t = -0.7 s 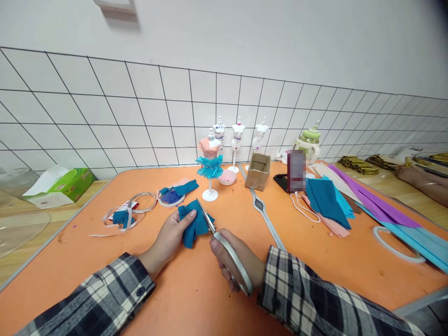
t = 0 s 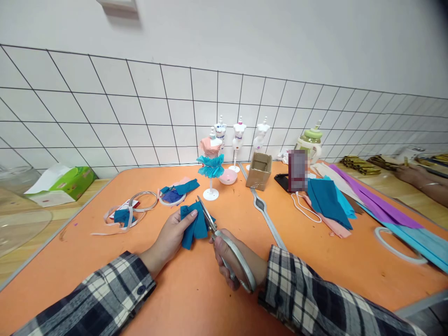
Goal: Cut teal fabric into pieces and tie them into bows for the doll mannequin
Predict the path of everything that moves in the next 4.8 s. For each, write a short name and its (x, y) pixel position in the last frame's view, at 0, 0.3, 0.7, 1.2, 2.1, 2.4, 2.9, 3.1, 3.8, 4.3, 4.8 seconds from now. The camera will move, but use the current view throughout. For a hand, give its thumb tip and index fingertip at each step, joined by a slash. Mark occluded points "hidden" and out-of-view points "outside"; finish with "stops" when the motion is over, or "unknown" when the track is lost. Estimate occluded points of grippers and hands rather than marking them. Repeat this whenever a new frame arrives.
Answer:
grey-handled scissors: (221, 240) (221, 240) (220, 239) (219, 233) (222, 231) (223, 228) (222, 234) (221, 233) (221, 234) (215, 237) (215, 236)
left hand: (199, 211)/(201, 215) (198, 212)/(204, 214) (199, 211)/(201, 216) (197, 210)/(199, 216) (195, 206)/(199, 210) (196, 207)/(201, 210) (197, 211)/(199, 213) (196, 209)/(197, 212) (193, 209)/(195, 211) (193, 212)/(198, 202) (194, 211)/(195, 215)
right hand: (215, 237)/(211, 246) (215, 236)/(212, 245) (213, 236)/(211, 245) (217, 232)/(211, 241) (222, 225)/(215, 238) (222, 223)/(215, 235) (215, 234)/(214, 241) (216, 234)/(212, 241) (215, 233)/(213, 242) (217, 237)/(207, 246) (217, 235)/(209, 243)

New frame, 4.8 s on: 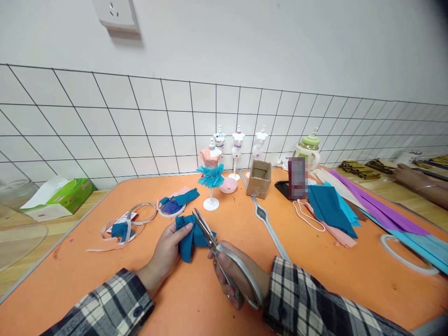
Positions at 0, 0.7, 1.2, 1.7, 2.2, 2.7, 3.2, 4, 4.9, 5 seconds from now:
grey-handled scissors: (218, 250) (219, 251) (219, 250) (223, 244) (226, 238) (225, 239) (233, 232) (253, 222) (257, 213) (257, 212)
long teal fabric strip: (190, 234) (192, 235) (193, 235) (176, 217) (205, 243) (207, 252) (212, 244) (215, 237) (212, 219) (211, 221)
left hand: (196, 224)/(196, 227) (197, 224)/(197, 227) (199, 225)/(199, 226) (174, 211)/(173, 206) (206, 230)/(210, 235) (219, 253)/(217, 245) (213, 237)/(215, 235) (205, 231)/(204, 221) (190, 213)/(190, 210) (193, 216)/(192, 216)
right hand: (219, 251)/(211, 258) (226, 245)/(209, 256) (228, 244)/(210, 256) (229, 247)/(215, 251) (215, 260)/(220, 236) (220, 253)/(221, 236) (224, 248)/(227, 228) (239, 231)/(245, 216) unknown

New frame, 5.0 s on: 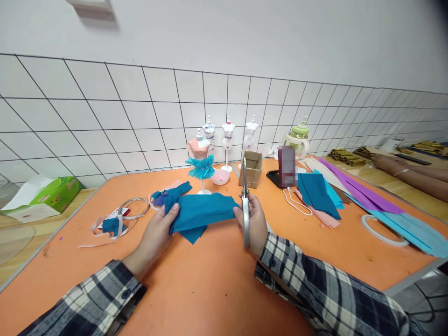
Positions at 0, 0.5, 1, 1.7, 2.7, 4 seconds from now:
grey-handled scissors: (246, 201) (221, 223) (212, 248) (213, 242) (213, 242) (215, 236)
long teal fabric strip: (201, 211) (174, 198) (184, 198) (189, 212) stops
left hand: (182, 208)/(183, 208) (168, 204)/(161, 205) (179, 206)/(176, 198) (190, 216)/(190, 212) (187, 214)/(186, 208) (188, 213)/(190, 212)
right hand: (233, 207)/(240, 196) (221, 217)/(214, 227) (204, 244)/(202, 255) (206, 238)/(203, 249) (201, 246)/(207, 254) (211, 232)/(203, 246)

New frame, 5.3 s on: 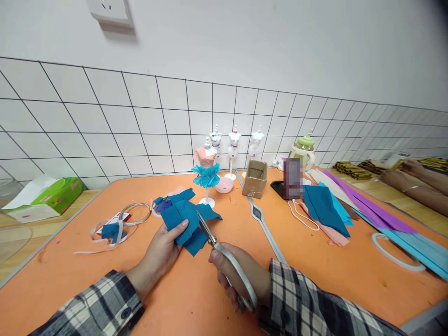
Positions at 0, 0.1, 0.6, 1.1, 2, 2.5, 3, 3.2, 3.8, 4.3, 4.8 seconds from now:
long teal fabric strip: (186, 219) (188, 219) (185, 222) (188, 222) (184, 224) (187, 226) (185, 226) (185, 226) (185, 229) stops
right hand: (211, 252)/(210, 262) (210, 253)/(211, 263) (214, 249)/(211, 263) (213, 251)/(211, 262) (216, 244)/(208, 259) (213, 252)/(209, 263) (212, 256)/(208, 266) (212, 255)/(208, 266) (212, 254)/(206, 263) (210, 257)/(207, 266) (216, 245)/(206, 264)

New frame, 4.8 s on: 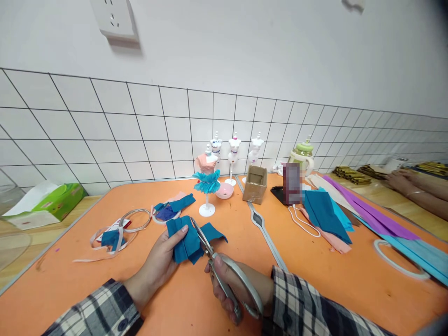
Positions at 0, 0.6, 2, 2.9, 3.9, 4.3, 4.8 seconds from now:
right hand: (217, 252)/(207, 271) (215, 262)/(208, 272) (211, 264)/(206, 276) (212, 263)/(210, 272) (217, 256)/(210, 271) (213, 264)/(207, 273) (212, 263)/(207, 273)

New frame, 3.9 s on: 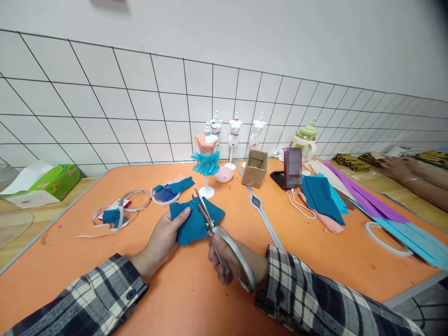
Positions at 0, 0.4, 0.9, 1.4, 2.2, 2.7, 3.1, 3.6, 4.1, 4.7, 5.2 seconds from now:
grey-handled scissors: (216, 233) (214, 238) (213, 237) (214, 236) (211, 240) (210, 243) (222, 228) (238, 210) (249, 206) (246, 209) (248, 209)
long teal fabric strip: (187, 221) (186, 221) (183, 220) (184, 221) (182, 224) (182, 226) (170, 217) (158, 207) (148, 199) stops
larger teal fabric piece: hidden hidden hidden hidden hidden hidden (202, 220) (218, 232) stops
right hand: (215, 233)/(209, 247) (211, 241)/(205, 249) (210, 240)/(206, 249) (212, 237)/(206, 248) (212, 242)/(201, 250) (207, 252)/(200, 251) (211, 245)/(213, 226) (242, 219)/(240, 199) (258, 212)/(250, 198) (252, 217)/(249, 190) (222, 249)/(213, 225)

